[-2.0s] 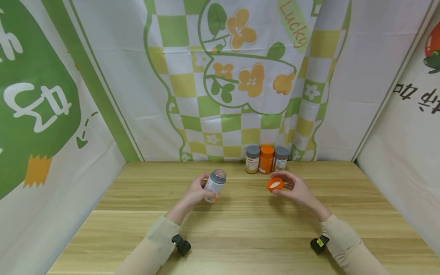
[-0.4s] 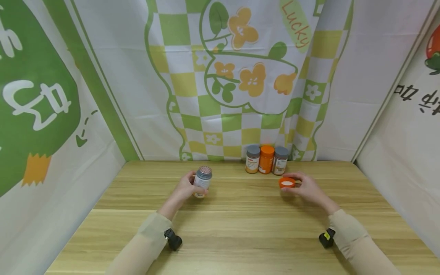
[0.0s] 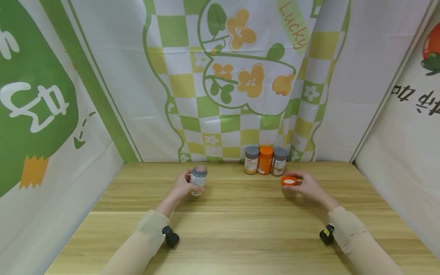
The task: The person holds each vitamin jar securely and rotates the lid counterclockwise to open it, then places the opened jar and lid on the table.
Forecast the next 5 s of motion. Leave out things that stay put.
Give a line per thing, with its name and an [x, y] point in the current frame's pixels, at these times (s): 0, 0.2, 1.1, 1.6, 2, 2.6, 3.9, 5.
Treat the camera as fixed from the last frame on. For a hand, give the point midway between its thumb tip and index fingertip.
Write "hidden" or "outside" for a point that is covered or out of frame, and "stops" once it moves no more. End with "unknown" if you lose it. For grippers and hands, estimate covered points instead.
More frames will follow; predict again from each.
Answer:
open vitamin jar with patterned seal: [198, 180] [196, 178] [192, 174] [189, 171] [186, 169] [185, 167] stops
orange screw lid: [289, 181] [291, 179] [297, 176] [301, 174] stops
left hand: [196, 180] [193, 178] [189, 173] [186, 170] [183, 169] [181, 166] [182, 166] [178, 171]
right hand: [277, 179] [279, 178] [285, 174] [288, 172] [290, 171] [291, 171] [291, 171] [301, 173]

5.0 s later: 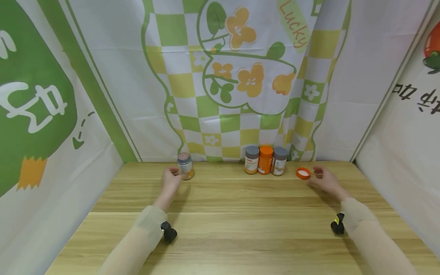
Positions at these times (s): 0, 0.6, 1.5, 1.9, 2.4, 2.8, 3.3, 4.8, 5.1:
left hand: [178, 171] [191, 171] [209, 166] [212, 164] [215, 163] [219, 163] [226, 163] [245, 161] [245, 160]
right hand: [301, 173] [300, 180] [283, 181] [277, 180] [271, 179] [267, 179] [263, 179] stops

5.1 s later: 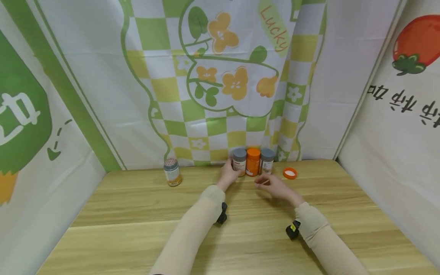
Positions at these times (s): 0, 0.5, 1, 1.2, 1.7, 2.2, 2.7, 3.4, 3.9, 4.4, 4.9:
white and yellow vitamin jar with gray lid: [239, 163] [239, 162] [236, 163] [233, 163] [231, 166] [230, 170] [230, 175] [231, 181] [231, 184] [232, 186] [233, 189]
left hand: [234, 163] [232, 162] [228, 163] [225, 163] [224, 168] [223, 172] [222, 179] [222, 185] [223, 188] [224, 192] [226, 195]
right hand: [249, 182] [249, 182] [247, 182] [245, 183] [242, 185] [238, 185] [235, 183] [233, 179] [231, 177] stops

